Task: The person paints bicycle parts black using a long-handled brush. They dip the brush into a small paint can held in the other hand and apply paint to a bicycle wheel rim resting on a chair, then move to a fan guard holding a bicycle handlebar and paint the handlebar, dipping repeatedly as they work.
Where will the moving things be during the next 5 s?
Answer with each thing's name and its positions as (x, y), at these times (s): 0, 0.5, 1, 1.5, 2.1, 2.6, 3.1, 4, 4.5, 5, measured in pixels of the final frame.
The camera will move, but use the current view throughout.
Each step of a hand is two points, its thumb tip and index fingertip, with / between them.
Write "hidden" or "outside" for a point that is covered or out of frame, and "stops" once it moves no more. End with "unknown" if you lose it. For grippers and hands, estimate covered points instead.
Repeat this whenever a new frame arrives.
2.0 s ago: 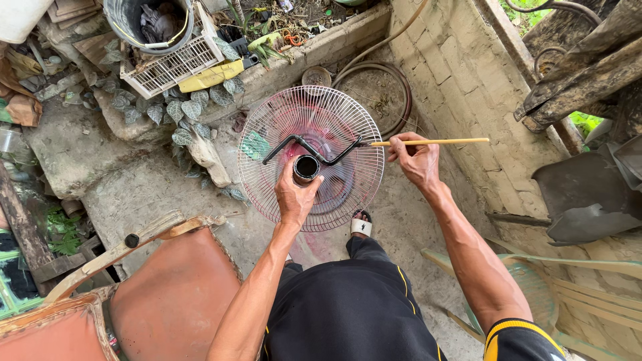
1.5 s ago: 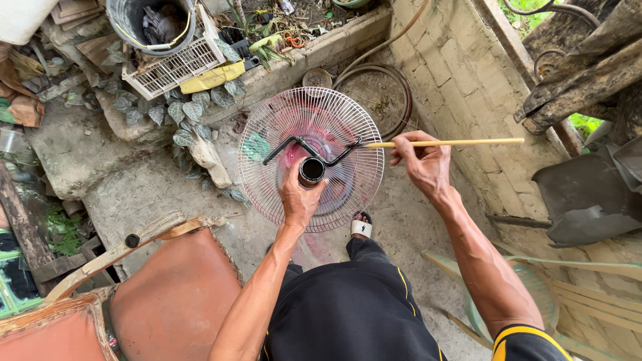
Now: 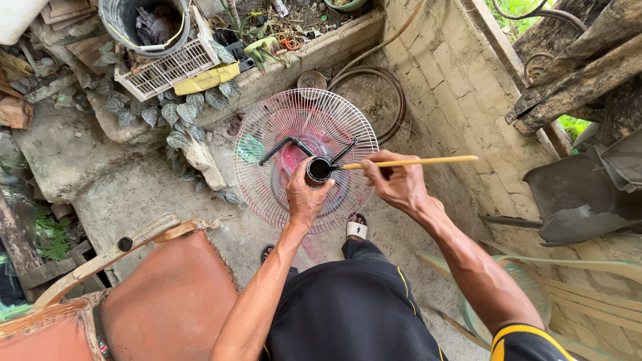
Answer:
small can of black paint: (318, 171) (307, 176) (306, 178) (307, 178) (307, 177) (309, 177) (309, 178) (302, 181) stops
long wooden-handled paintbrush: (403, 162) (416, 178) (401, 176) (414, 168) (426, 161) (431, 154) (429, 156) (410, 165) (402, 173) (378, 192)
left hand: (335, 179)/(314, 154) (324, 183)/(303, 161) (323, 186)/(304, 164) (323, 187)/(304, 165) (325, 187)/(305, 164) (325, 187)/(306, 164) (326, 187)/(307, 165) (319, 190)/(299, 167) (312, 189)/(291, 166) (315, 188)/(293, 164)
right hand: (366, 164)/(364, 161) (394, 167)/(389, 164) (375, 167)/(370, 163) (390, 157)/(387, 154) (403, 148)/(398, 147) (409, 139)/(404, 141) (407, 142)/(403, 143) (386, 153)/(382, 153) (374, 162)/(371, 158) (353, 182)/(351, 177)

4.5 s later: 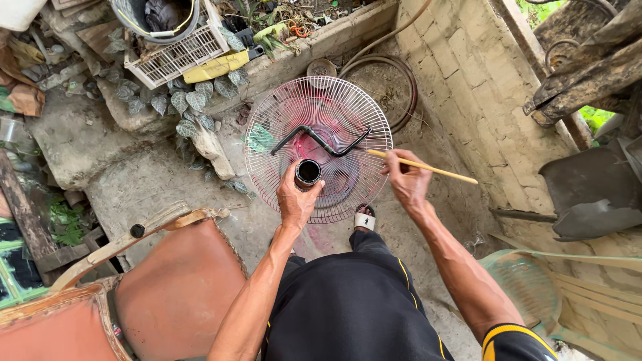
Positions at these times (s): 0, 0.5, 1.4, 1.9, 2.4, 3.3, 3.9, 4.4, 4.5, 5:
small can of black paint: (308, 172) (310, 171) (312, 171) (312, 171) (312, 171) (317, 169) (319, 169) (309, 170) (300, 171) (259, 185)
long wooden-handled paintbrush: (415, 164) (391, 183) (418, 164) (421, 170) (411, 175) (394, 159) (386, 162) (396, 166) (392, 164) (350, 170)
left hand: (325, 180)/(303, 156) (327, 179)/(306, 155) (329, 180)/(309, 157) (330, 180)/(309, 157) (330, 179)/(308, 155) (334, 175)/(309, 149) (335, 176)/(311, 150) (327, 175)/(304, 153) (318, 175)/(297, 156) (276, 189)/(252, 168)
right hand: (387, 153)/(384, 149) (365, 173)/(364, 168) (394, 153)/(392, 148) (398, 154)/(397, 149) (389, 160)/(389, 155) (353, 162)/(353, 156) (348, 164)/(348, 158) (356, 165)/(355, 159) (356, 166)/(354, 160) (327, 160)/(324, 154)

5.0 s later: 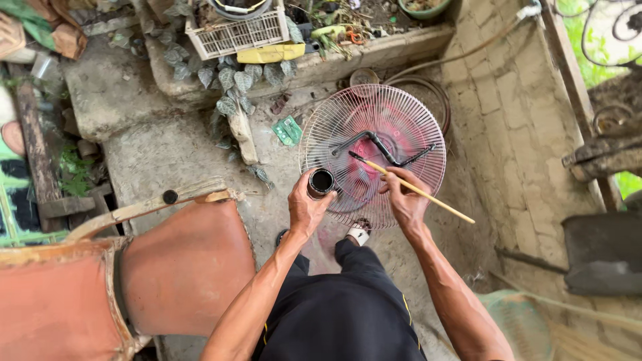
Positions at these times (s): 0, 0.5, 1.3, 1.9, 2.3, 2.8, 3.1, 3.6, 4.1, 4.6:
small can of black paint: (321, 183) (318, 163) (309, 149) (309, 149) (308, 150) (310, 150) (312, 149) stops
long wooden-handled paintbrush: (411, 188) (395, 154) (391, 141) (386, 153) (386, 157) (393, 148) (407, 128) (416, 126) (431, 127) (429, 113)
left hand: (337, 190)/(318, 165) (337, 168)/(315, 145) (328, 155)/(306, 130) (327, 156)/(306, 131) (327, 157)/(308, 132) (330, 157)/(310, 132) (331, 157)/(311, 131) stops
right hand: (390, 173)/(388, 167) (371, 148)/(368, 145) (363, 138)/(362, 136) (363, 148)/(361, 145) (363, 148)/(361, 144) (369, 139)/(366, 137) (386, 125)/(382, 125) (390, 120)/(389, 121) (403, 118)/(401, 119) (400, 112)/(397, 111)

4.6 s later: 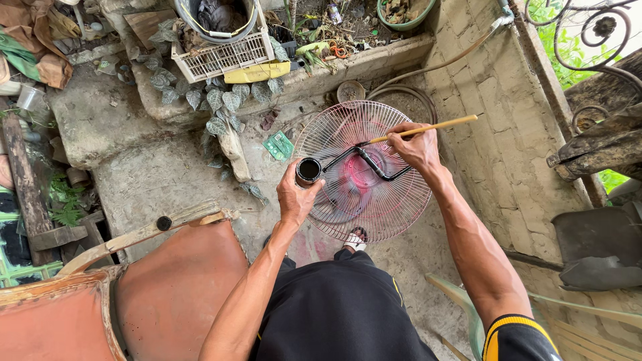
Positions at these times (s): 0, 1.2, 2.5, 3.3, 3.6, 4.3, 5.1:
small can of black paint: (309, 170) (307, 172) (310, 180) (308, 181) (313, 182) (322, 183) (325, 182)
long wooden-handled paintbrush: (416, 130) (392, 147) (399, 149) (405, 144) (403, 162) (390, 172) (393, 171)
left hand: (326, 178)/(307, 153) (325, 178)/(305, 155) (328, 186)/(307, 162) (327, 187)/(306, 164) (329, 188)/(309, 163) (337, 192)/(319, 162) (341, 192)/(325, 162)
right hand: (388, 132)/(385, 130) (374, 144)/(371, 142) (379, 149)/(376, 146) (378, 139)/(376, 136) (369, 166)/(362, 163) (359, 172)/(355, 166) (363, 174)/(360, 168)

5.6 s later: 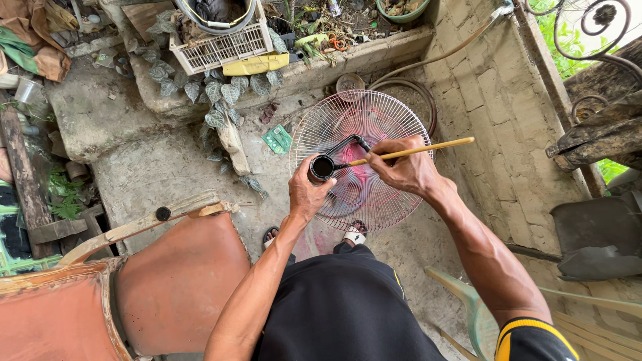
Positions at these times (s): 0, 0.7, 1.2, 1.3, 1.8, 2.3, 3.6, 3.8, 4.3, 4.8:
small can of black paint: (321, 168) (305, 172) (307, 173) (307, 173) (308, 174) stops
long wooden-handled paintbrush: (403, 153) (387, 176) (392, 171) (396, 170) (401, 167) (403, 160) (384, 172) (388, 170) (406, 165) (398, 170)
left hand: (337, 176)/(320, 149) (323, 179)/(303, 153) (324, 180)/(306, 155) (324, 180)/(306, 156) (326, 182)/(308, 156) stops
right hand: (371, 155)/(371, 154) (366, 167)/(364, 161) (369, 159)/(368, 153) (373, 157)/(371, 152) (379, 151)/(377, 147) (382, 148)/(379, 144) (363, 165)/(361, 158) (365, 160)/(363, 154) (384, 152)/(382, 147) (378, 153)/(378, 149)

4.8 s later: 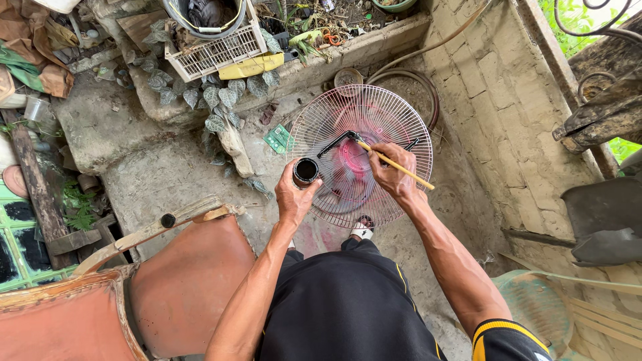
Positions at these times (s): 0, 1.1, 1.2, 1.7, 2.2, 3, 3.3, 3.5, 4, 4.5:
small can of black paint: (306, 171) (317, 173) (318, 174) (317, 175) (307, 177) (310, 176) (311, 176) (311, 176) (313, 178) (336, 185)
long wooden-handled paintbrush: (391, 162) (393, 170) (393, 170) (399, 171) (381, 177) (393, 162) (397, 163) (391, 161) (401, 155) (452, 175)
left hand: (323, 177)/(304, 153) (332, 181)/(314, 153) (332, 182)/(315, 153) (332, 182)/(315, 154) (323, 184)/(305, 158) (326, 182)/(308, 156) (326, 182)/(309, 156) (327, 182)/(310, 156) (329, 185)/(312, 158) (352, 193)/(335, 164)
right hand: (370, 147)/(370, 143) (360, 163)/(359, 159) (361, 165)/(360, 161) (369, 169)/(367, 167) (359, 167)/(358, 161) (373, 151)/(372, 144) (374, 149)/(373, 144) (370, 149)/(369, 144) (377, 140)/(375, 135) (428, 161)/(427, 157)

